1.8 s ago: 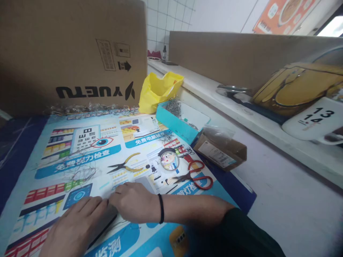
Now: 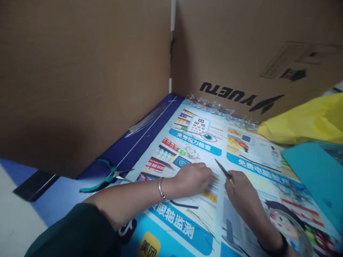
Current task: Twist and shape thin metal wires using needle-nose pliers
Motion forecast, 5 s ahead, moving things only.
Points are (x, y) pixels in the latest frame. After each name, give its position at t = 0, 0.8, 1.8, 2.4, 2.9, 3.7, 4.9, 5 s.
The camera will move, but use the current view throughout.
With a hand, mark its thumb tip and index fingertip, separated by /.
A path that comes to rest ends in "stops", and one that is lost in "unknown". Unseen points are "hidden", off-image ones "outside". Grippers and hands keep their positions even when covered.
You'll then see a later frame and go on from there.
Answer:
yellow-handled needle-nose pliers: (229, 177) (224, 180) (226, 186) (235, 179) (232, 180) (230, 187) (233, 194) (233, 194)
small bent silver wire piece: hidden (212, 182) (215, 183) hidden hidden (222, 187) (210, 182) (211, 182)
left hand: (207, 177)/(208, 180) (210, 178)/(210, 183) (214, 179)/(215, 182) (146, 136)/(145, 135) (146, 136)/(146, 137) (218, 184)/(221, 189) (213, 174)/(208, 178) (214, 174)/(208, 178)
right hand: (228, 178)/(225, 178) (218, 184)/(217, 184) (215, 186)/(217, 184) (226, 181)/(226, 180) (224, 182)/(224, 182) (222, 190)/(222, 191) (240, 196)/(234, 188) (239, 196)/(234, 189)

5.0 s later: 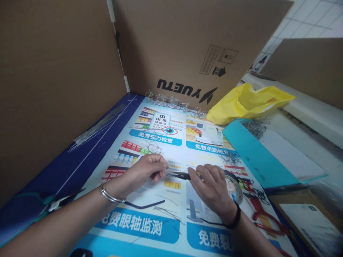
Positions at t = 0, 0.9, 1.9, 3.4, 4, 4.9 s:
yellow-handled needle-nose pliers: (189, 176) (189, 179) (187, 180) (183, 183) (192, 179) (192, 172)
left hand: (169, 164)/(165, 169) (170, 167)/(167, 172) (166, 169)/(166, 175) (168, 170)/(168, 176) (164, 170)/(167, 172) (164, 174)/(168, 175)
right hand: (194, 176)/(189, 171) (195, 177)/(188, 174) (184, 183)/(189, 182) (186, 183)/(184, 179) (187, 183)/(187, 181) (187, 176)/(190, 176)

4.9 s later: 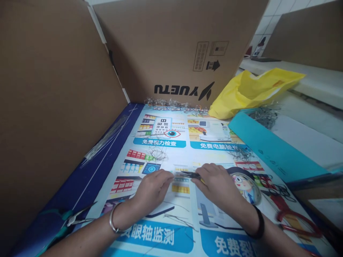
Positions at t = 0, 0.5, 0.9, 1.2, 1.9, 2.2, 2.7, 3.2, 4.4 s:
yellow-handled needle-nose pliers: (195, 176) (198, 168) stops
cluster of silver wire loops: (158, 154) (158, 154) (158, 154) (158, 154) (161, 158) (161, 167) (162, 177) (161, 179) (164, 183)
left hand: (170, 180)/(174, 181) (173, 184)/(177, 187) (167, 177)/(171, 176) (158, 162)/(159, 163) (157, 153)/(154, 153) (156, 160)/(154, 159) (156, 167)/(153, 169) (155, 167)/(151, 169) (158, 172)/(156, 172)
right hand: (195, 179)/(198, 178) (178, 190)/(175, 190) (176, 178)/(173, 181) (176, 175)/(170, 181) (171, 166)/(169, 168) (172, 169)/(169, 170) (172, 170)/(168, 171) (177, 166)/(173, 169) (182, 171)/(179, 172)

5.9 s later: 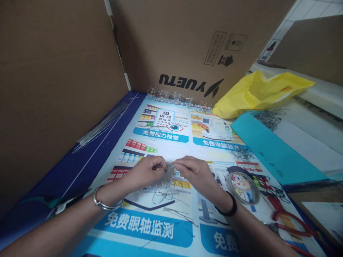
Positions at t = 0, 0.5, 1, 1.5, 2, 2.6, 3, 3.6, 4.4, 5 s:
yellow-handled needle-nose pliers: (205, 163) (205, 163) (205, 163) (205, 163) (205, 163) (205, 163) (199, 170) (198, 169) (189, 174) (188, 175)
cluster of silver wire loops: (164, 188) (165, 189) (164, 189) (164, 189) (162, 188) (162, 184) (162, 183) (162, 180) (163, 188) (164, 192)
right hand: (176, 166)/(171, 167) (174, 173)/(170, 174) (176, 174)/(170, 173) (175, 172)/(173, 174) (175, 172)/(172, 173) (198, 183)/(191, 158) (205, 174)/(198, 167) (195, 174)/(192, 170) (186, 177)/(185, 169) (186, 178)/(188, 172)

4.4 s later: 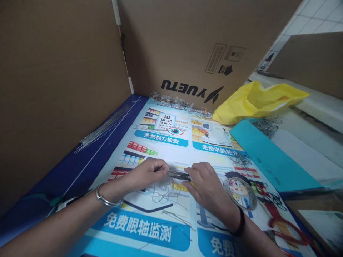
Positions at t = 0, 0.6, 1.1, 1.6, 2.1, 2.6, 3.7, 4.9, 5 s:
yellow-handled needle-nose pliers: (188, 177) (187, 178) (187, 179) (187, 182) (187, 183) (188, 180) (196, 172) (196, 168) (196, 168)
cluster of silver wire loops: (162, 190) (163, 194) (163, 195) (161, 197) (161, 198) (163, 195) (165, 187) (178, 198) (177, 199)
left hand: (165, 173)/(165, 177) (166, 176)/(166, 180) (167, 178)/(166, 182) (168, 182)/(166, 185) (167, 182)/(167, 186) (167, 178)/(166, 183) (170, 170)/(166, 175) (174, 177)/(174, 179) (174, 177)/(174, 180)
right hand: (185, 181)/(184, 173) (185, 181)/(187, 175) (186, 182)/(189, 178) (186, 183)/(190, 182) (187, 184)/(191, 185) (187, 182)/(191, 183) (192, 175)/(196, 172) (183, 180)/(178, 180) (182, 181)/(178, 183)

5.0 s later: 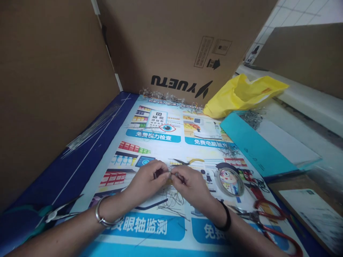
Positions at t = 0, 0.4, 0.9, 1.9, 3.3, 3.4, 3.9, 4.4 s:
left hand: (167, 174)/(167, 176) (165, 176)/(166, 180) (161, 178)/(165, 180) (167, 172)/(167, 177) (167, 174)/(167, 180) (167, 174)/(166, 180) (168, 174)/(167, 181) (163, 178)/(167, 183)
right hand: (175, 176)/(171, 179) (176, 179)/(172, 181) (177, 180)/(171, 180) (176, 179)/(176, 183) (179, 181)/(176, 185) stops

